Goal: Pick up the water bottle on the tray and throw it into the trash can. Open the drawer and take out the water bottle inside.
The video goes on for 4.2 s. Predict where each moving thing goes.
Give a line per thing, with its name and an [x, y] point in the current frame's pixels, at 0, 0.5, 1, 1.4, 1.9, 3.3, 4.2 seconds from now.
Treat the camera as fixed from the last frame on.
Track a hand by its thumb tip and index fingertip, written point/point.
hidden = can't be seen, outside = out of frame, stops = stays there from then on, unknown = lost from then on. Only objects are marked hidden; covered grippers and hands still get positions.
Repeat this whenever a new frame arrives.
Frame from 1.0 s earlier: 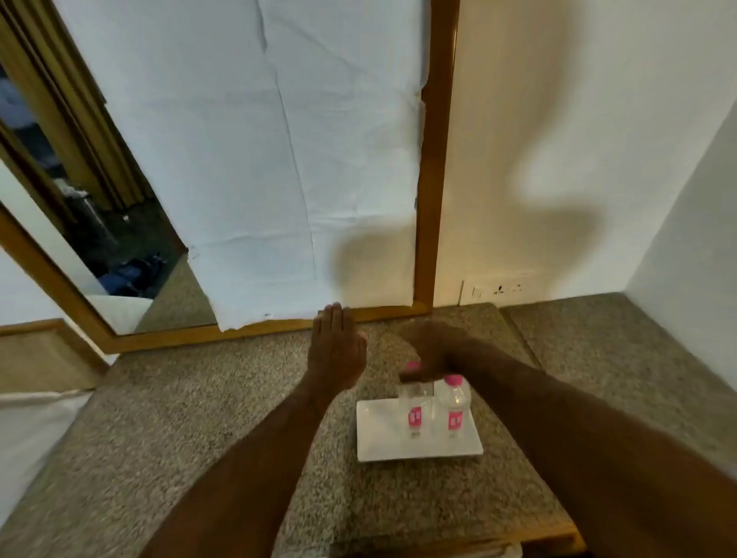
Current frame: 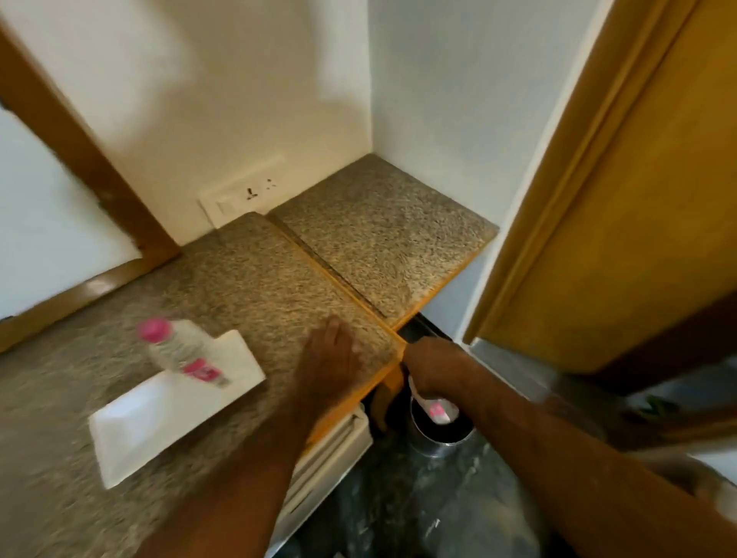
white mini fridge door: [328, 474] [328, 474] [328, 474] [302, 495] [307, 507] [460, 493] [460, 493]
clear water bottle with pink cap and label: hidden hidden hidden hidden hidden [418, 490] [443, 467]
left hand: [354, 345]/[346, 329] [387, 332]/[373, 310] [336, 510]/[322, 475] [275, 548]/[257, 542] outside/[264, 540] [394, 477]/[400, 458] [361, 557]/[352, 548]
right hand: [423, 375]/[422, 373] [448, 425]/[449, 407] [382, 496]/[377, 478] [294, 522]/[291, 495] [299, 533]/[297, 511] [414, 524]/[419, 501] [455, 502]/[441, 468]

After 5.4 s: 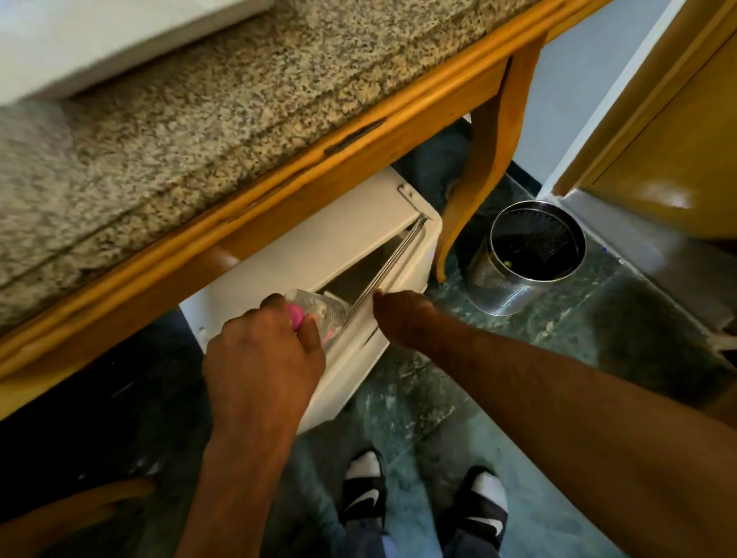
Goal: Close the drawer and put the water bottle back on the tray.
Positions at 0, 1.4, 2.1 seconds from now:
clear water bottle with pink cap and label: [316, 316] hidden outside

